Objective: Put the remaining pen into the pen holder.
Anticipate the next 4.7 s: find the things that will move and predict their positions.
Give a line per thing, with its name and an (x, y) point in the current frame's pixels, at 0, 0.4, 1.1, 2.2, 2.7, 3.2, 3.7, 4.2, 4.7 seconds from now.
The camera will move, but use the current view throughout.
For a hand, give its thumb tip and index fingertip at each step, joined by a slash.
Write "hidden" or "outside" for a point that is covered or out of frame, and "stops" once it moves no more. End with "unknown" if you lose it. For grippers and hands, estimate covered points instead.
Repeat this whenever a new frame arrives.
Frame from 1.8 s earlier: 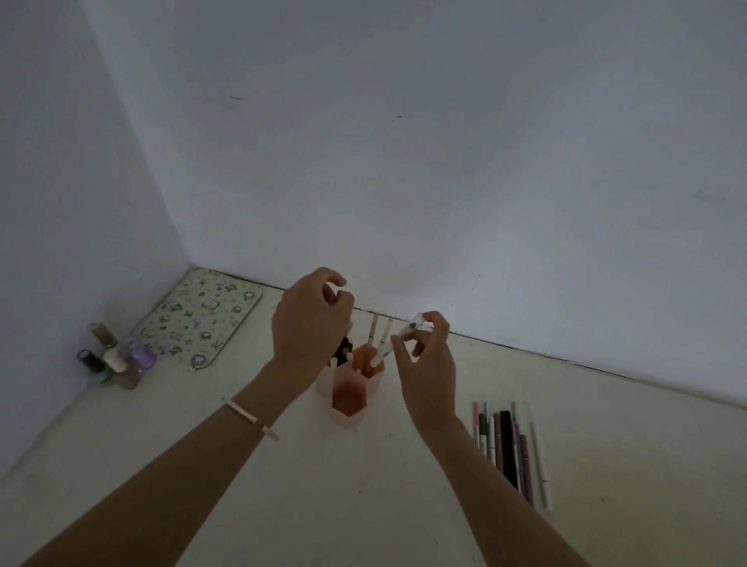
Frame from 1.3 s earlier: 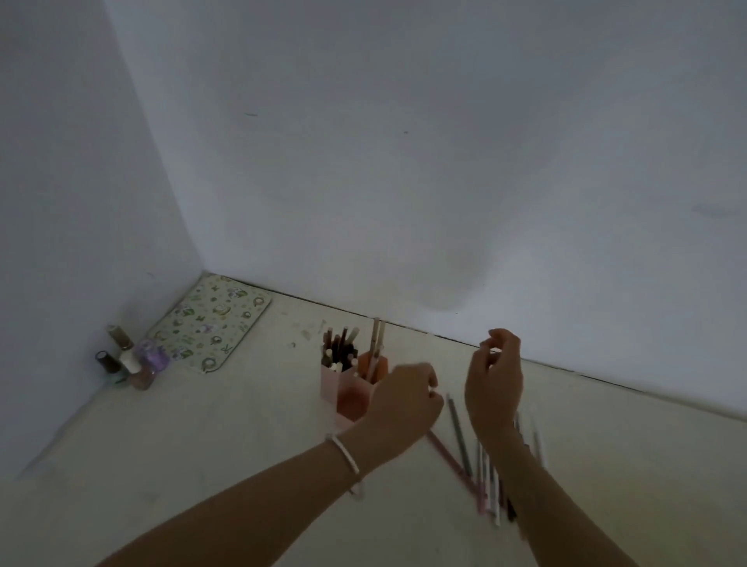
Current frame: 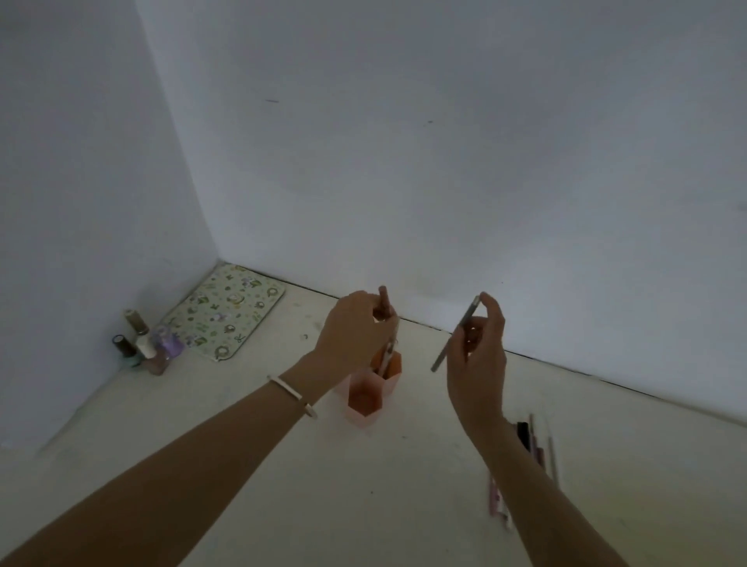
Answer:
dusty rose pencil: (385, 318) (391, 343) hidden hidden hidden hidden hidden hidden hidden
gray-green pencil: (455, 333) (442, 332) (418, 340) (395, 350) hidden hidden hidden hidden hidden
pink and silver pencil: (491, 489) (491, 489) (491, 489) (491, 489) (495, 327) (401, 304) (396, 344) (408, 347) (408, 347)
white pen with dark cap: (502, 458) (502, 458) (502, 458) (502, 458) (502, 458) (479, 363) (453, 356) (398, 354) hidden
left hand: (393, 314)/(390, 324) (400, 339)/(387, 333) (386, 280)/(374, 271) (483, 439)/(482, 437) (492, 326)/(489, 279) (403, 306)/(405, 250) (399, 334)/(396, 319) (374, 291)/(386, 274) (492, 443)/(484, 435)
right hand: (463, 330)/(481, 298) (447, 330)/(473, 305) (425, 339)/(446, 316) (558, 404)/(554, 378) (500, 434)/(500, 431) (476, 364)/(493, 334) (459, 349)/(479, 326) (419, 348)/(421, 328) (578, 378)/(579, 351)

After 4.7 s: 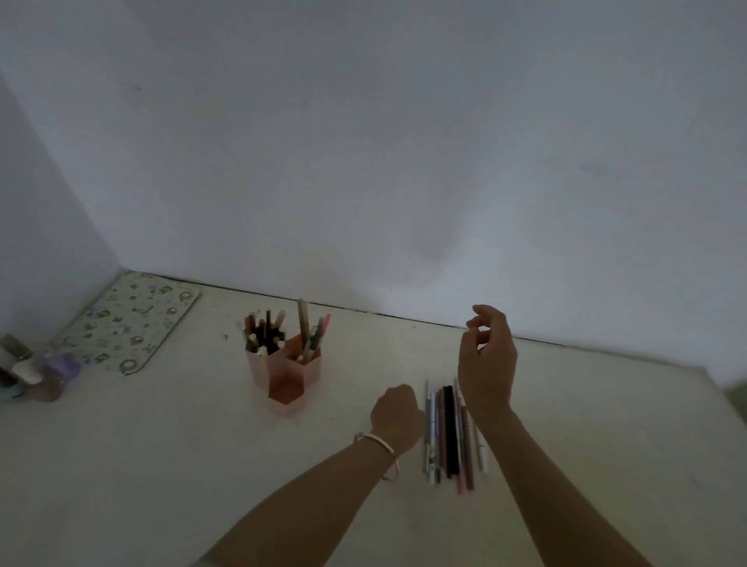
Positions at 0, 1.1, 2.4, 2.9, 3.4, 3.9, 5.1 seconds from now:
slim silver-gray pencil: (426, 424) (341, 273) hidden (291, 329) (291, 329) hidden hidden
slim white pencil: (432, 440) (431, 455) hidden hidden hidden hidden hidden
thin lavender pencil: (438, 437) (438, 437) (438, 437) (438, 437) (425, 384) (304, 265) hidden
rose-brown pencil: (442, 429) (442, 429) (442, 429) (442, 429) (442, 429) (403, 394) (316, 334)
left hand: (414, 410)/(409, 404) (341, 255)/(346, 276) (332, 280)/(337, 273) (442, 426)/(436, 422) (432, 373)/(423, 377) (311, 262)/(301, 205) (235, 240)/(245, 226)
right hand: (474, 335)/(472, 310) (425, 413)/(427, 396) (384, 304)/(381, 281) (509, 375)/(500, 354) (485, 383)/(476, 372) (401, 382)/(407, 345) (324, 323)/(322, 301)

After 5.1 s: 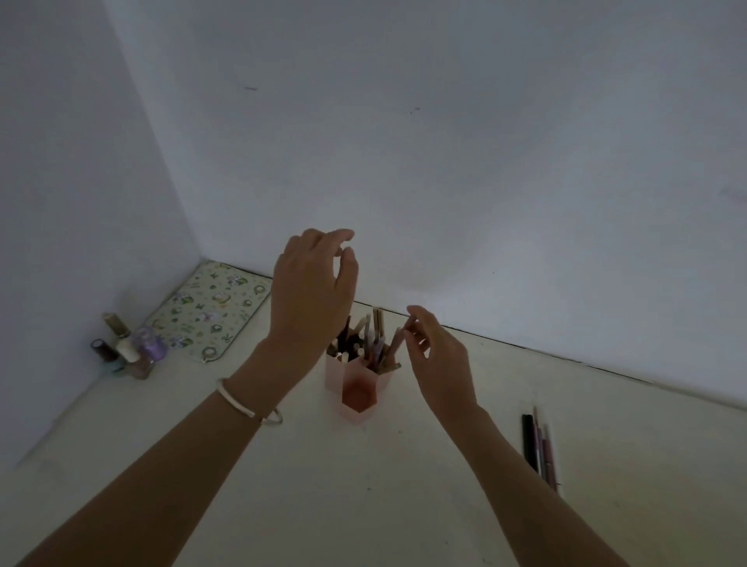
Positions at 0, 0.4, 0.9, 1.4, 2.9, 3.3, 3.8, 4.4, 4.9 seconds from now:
black cosmetic pen: (526, 444) (526, 444) (526, 444) (526, 444) (402, 294) (377, 303) hidden hidden (390, 341)
black cosmetic pen: (532, 447) (532, 447) (532, 447) (532, 447) (532, 447) (530, 332) (455, 315) (398, 359) (398, 359)
left hand: (344, 247)/(349, 233) (432, 300)/(440, 288) (538, 454)/(512, 446) (523, 446)/(518, 438) (402, 278)/(405, 289) (384, 291)/(384, 295) (374, 294)/(361, 279) (417, 290)/(423, 274) (552, 454)/(536, 450)
right hand: (407, 335)/(408, 312) (494, 339)/(489, 299) (581, 399)/(568, 376) (597, 418)/(584, 394) (546, 445)/(546, 447) (538, 324)/(570, 292) (467, 308)/(490, 285) (461, 323)/(467, 291) (622, 394)/(613, 374)

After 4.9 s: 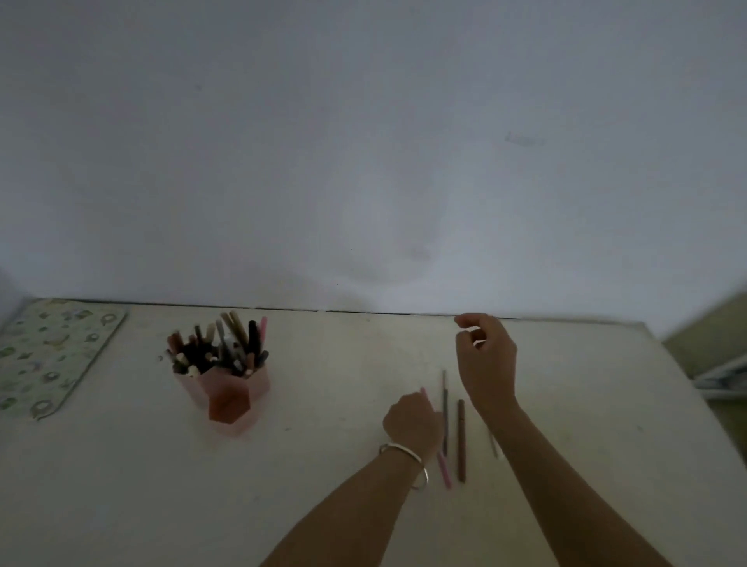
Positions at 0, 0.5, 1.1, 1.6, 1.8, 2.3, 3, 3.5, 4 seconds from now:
pink and silver pencil: (437, 438) (411, 376) (184, 269) (209, 331) hidden hidden hidden hidden hidden
gray and beige pencil: (445, 413) (445, 413) (340, 317) (268, 301) (241, 292) hidden hidden hidden hidden
brown cosmetic pen: (461, 441) (461, 441) (461, 441) (461, 441) (461, 441) (461, 441) (468, 431) (358, 301) (172, 308)
long white cosmetic pen: (493, 441) (493, 441) (493, 441) (493, 441) (493, 441) (493, 441) (493, 441) (416, 378) (299, 282)
left hand: (431, 407)/(422, 407) (418, 358)/(410, 365) (222, 265)/(197, 212) (235, 323)/(228, 336) (185, 277)/(176, 249) (210, 272)/(208, 242) (464, 429)/(458, 415) (378, 304)/(362, 260) (217, 315)/(206, 274)
right hand: (468, 337)/(457, 321) (460, 372)/(457, 364) (363, 305)/(374, 272) (316, 290)/(326, 261) (289, 287)/(298, 258) (308, 319)/(296, 268) (513, 353)/(499, 334) (483, 409)/(488, 383) (320, 284)/(336, 241)

